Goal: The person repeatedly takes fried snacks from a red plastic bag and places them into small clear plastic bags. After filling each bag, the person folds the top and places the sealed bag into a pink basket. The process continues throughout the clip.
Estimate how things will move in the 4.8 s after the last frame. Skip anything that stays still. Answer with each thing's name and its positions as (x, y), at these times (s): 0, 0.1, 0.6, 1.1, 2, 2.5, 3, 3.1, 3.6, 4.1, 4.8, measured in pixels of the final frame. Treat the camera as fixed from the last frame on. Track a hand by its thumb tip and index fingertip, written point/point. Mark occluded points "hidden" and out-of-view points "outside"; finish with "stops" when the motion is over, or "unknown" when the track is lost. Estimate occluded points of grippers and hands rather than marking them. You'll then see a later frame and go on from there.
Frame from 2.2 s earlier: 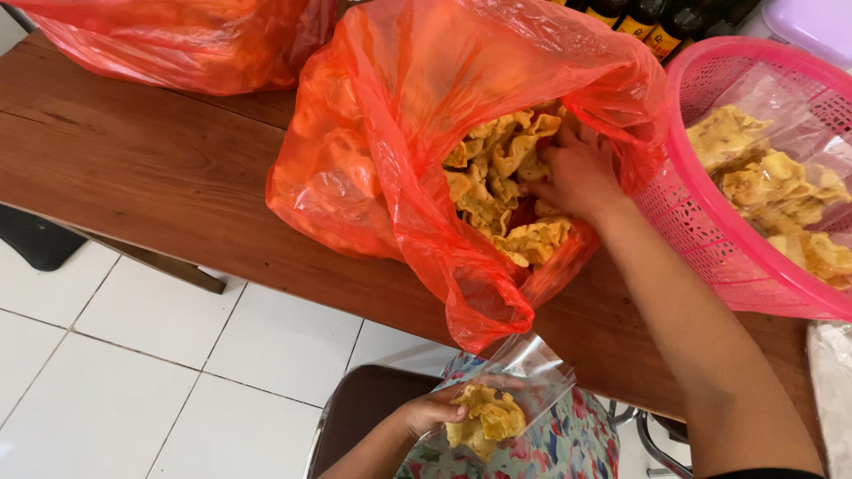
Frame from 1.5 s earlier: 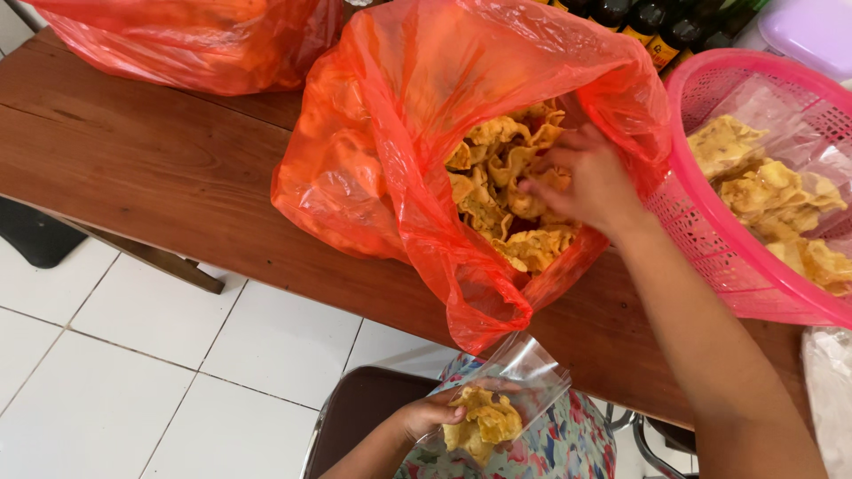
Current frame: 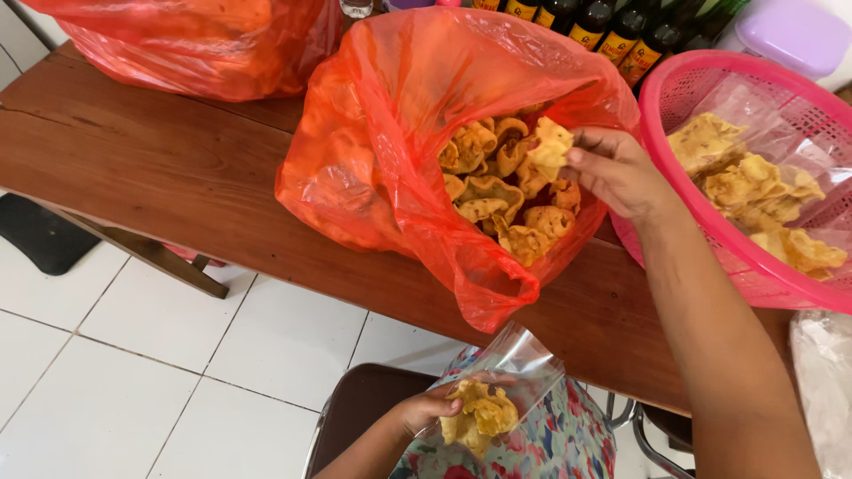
clear plastic bag with several fried snacks: (495, 395) (496, 399) (510, 416) (550, 474) (556, 478) (555, 459) (553, 457) (549, 456) (534, 458) (513, 474) outside
small yellow fried snack: (550, 146) (562, 161) (597, 312) (648, 478) outside outside outside outside (559, 466) outside outside
left hand: (457, 404)/(499, 379) (459, 411)/(508, 384) (479, 427)/(525, 401) outside/(564, 469) outside/(575, 468) outside/(573, 453) outside/(549, 424) outside/(544, 419) (501, 456)/(540, 424) (524, 456)/(544, 437) (513, 445)/(546, 427)
right hand: (570, 151)/(565, 148) (592, 161)/(572, 148) (642, 314)/(611, 299) (668, 477)/(638, 454) outside outside outside/(604, 462) outside/(611, 457) outside outside outside

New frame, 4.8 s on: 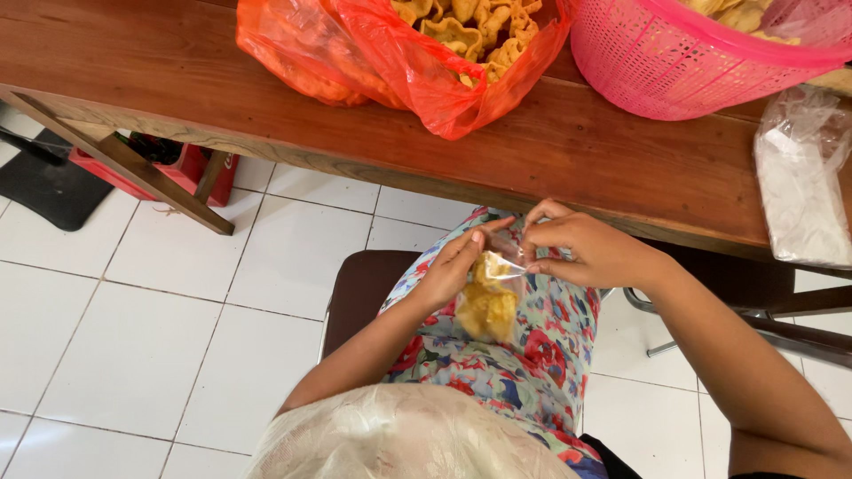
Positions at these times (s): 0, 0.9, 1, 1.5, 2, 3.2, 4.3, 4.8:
clear plastic bag with several fried snacks: (490, 293) (490, 286) (489, 285) (502, 284) (622, 196) outside stops
small yellow fried snack: (493, 271) (501, 282) (498, 277) (514, 259) (645, 175) hidden hidden hidden
small clear plastic bag: hidden hidden hidden hidden hidden hidden (796, 121) (625, 186)
left hand: (480, 231)/(510, 221) (501, 262)/(507, 253) (497, 248)/(508, 251) (544, 237)/(554, 244) (549, 195)/(572, 203) (546, 146)/(561, 155) (578, 148)/(591, 144) (592, 188)/(587, 171)
right hand: (532, 277)/(531, 264) (528, 272)/(541, 265) (528, 264)/(543, 261) (556, 256)/(552, 231) (664, 140)/(678, 140) outside outside (652, 175)/(669, 176)

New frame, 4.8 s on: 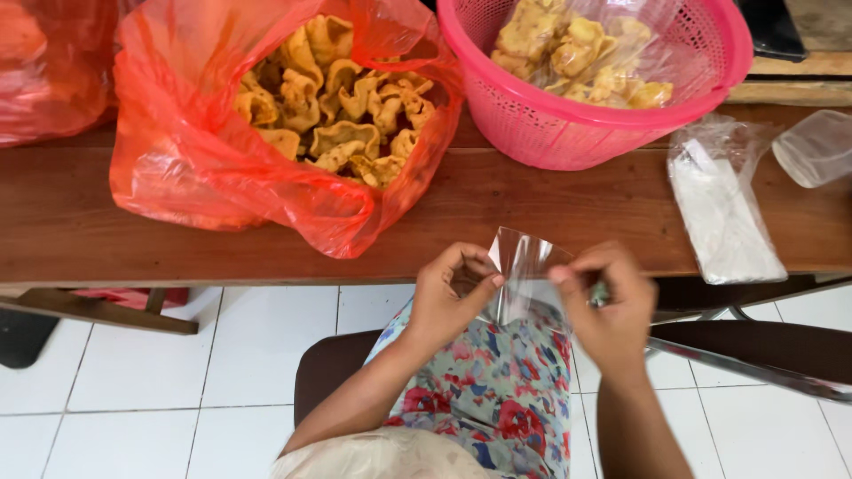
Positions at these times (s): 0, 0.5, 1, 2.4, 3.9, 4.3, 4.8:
small clear plastic bag: (528, 277) (511, 319) (507, 322) (500, 327) (497, 327) (480, 314) (464, 313)
left hand: (501, 279)/(493, 262) (495, 309)/(505, 302) (504, 318)/(506, 307) (505, 322)/(521, 294) (495, 318)/(491, 291) (459, 311)/(484, 297) (454, 292)/(453, 280)
right hand: (547, 268)/(563, 267) (518, 322)/(521, 320) (517, 330)/(519, 325) (523, 322)/(518, 334) (520, 312)/(519, 318) (490, 324)/(500, 302) (476, 350)/(486, 324)

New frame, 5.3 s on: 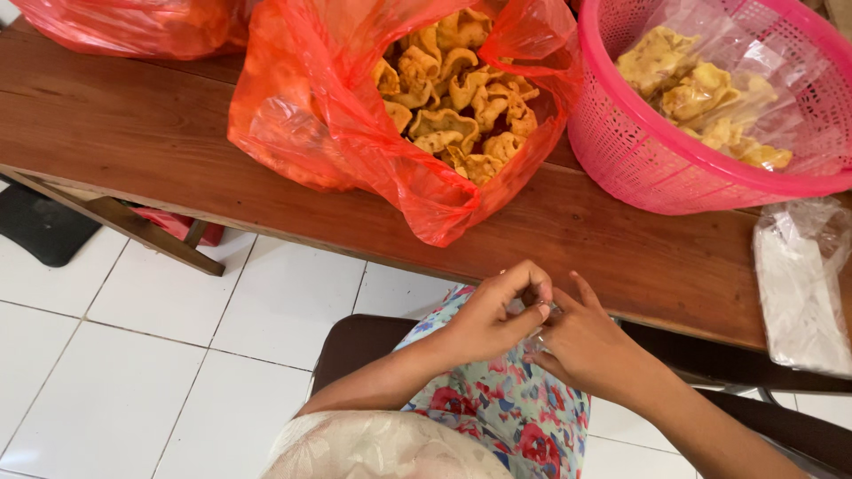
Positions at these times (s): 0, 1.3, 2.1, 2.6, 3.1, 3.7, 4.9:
small clear plastic bag: (539, 333) (464, 287) (479, 306) (521, 345) (504, 350) (487, 369) (494, 371)
large curled yellow fried snack: hidden hidden (537, 190) (555, 272) (551, 279) (516, 299) (517, 294)
left hand: (546, 311)/(542, 302) (438, 326)/(465, 265) (443, 335)/(495, 289) (488, 358)/(532, 308) (502, 351)/(535, 325) (481, 339)/(514, 296) (471, 301)/(499, 281)
right hand: (529, 358)/(520, 333) (444, 110)/(436, 92) (562, 202)/(591, 124) (590, 292)/(551, 229) (584, 307)/(540, 239) (537, 311)/(512, 264) (515, 318)/(511, 306)

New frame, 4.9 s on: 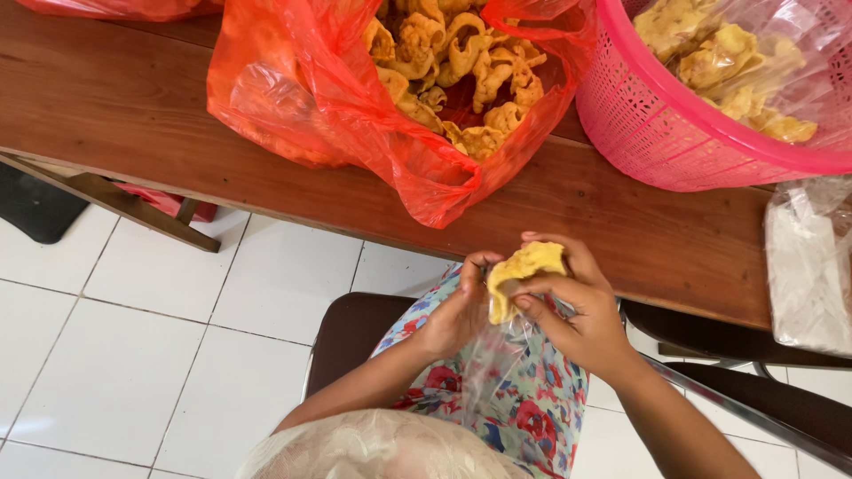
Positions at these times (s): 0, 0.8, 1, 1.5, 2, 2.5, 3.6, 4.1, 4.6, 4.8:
small clear plastic bag: (495, 353) (480, 354) (490, 358) (511, 350) (513, 348) (514, 360) (517, 349) (519, 328) (488, 346) (484, 353)
large curled yellow fried snack: (522, 275) (534, 307) (534, 311) (547, 309) (542, 313) (529, 349) (520, 337) (525, 308) (486, 353) (471, 361)
left hand: (473, 282)/(503, 261) (507, 287)/(501, 286) (514, 289)/(507, 287) (510, 299)/(508, 294) (517, 315)/(511, 311) (532, 335)/(527, 329) (522, 289)/(519, 293) (525, 270)/(520, 269) (541, 276)/(535, 277) (552, 292)/(545, 288)
right hand: (519, 301)/(515, 288) (533, 328)/(536, 297) (542, 317)/(542, 291) (568, 308)/(559, 278) (579, 313)/(577, 285) (562, 345)/(541, 322) (556, 317)/(568, 315) (553, 311)/(560, 304) (541, 322)/(549, 319) (540, 333)/(546, 329)

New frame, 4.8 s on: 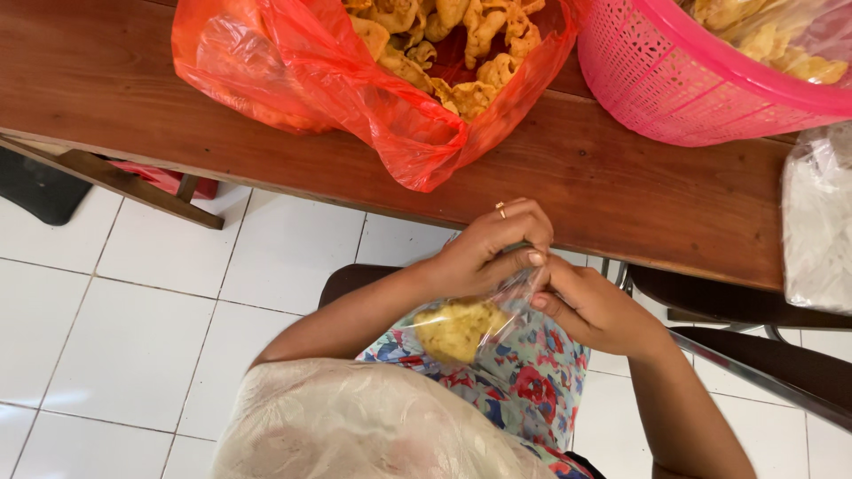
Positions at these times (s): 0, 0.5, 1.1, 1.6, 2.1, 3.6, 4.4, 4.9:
small clear plastic bag: (473, 322) (541, 247) (529, 305) (533, 243) (493, 241) (492, 265) (484, 267) (465, 245)
large curled yellow fried snack: (459, 330) (520, 260) (516, 312) (507, 246) (470, 223) (470, 237) (462, 246) (441, 221)
left hand: (542, 256)/(535, 253) (518, 288)/(535, 207) (516, 291)/(551, 255) (502, 312)/(482, 193) (472, 238)/(486, 197) (472, 246)/(494, 203) (466, 247)/(483, 221) (458, 235)/(460, 201)
right hand: (532, 300)/(538, 296) (582, 244)/(573, 226) (576, 281)/(581, 287) (592, 233)/(602, 231) (527, 320)/(547, 279) (568, 347)/(533, 285) (529, 331)/(491, 304) (506, 295)/(486, 253)

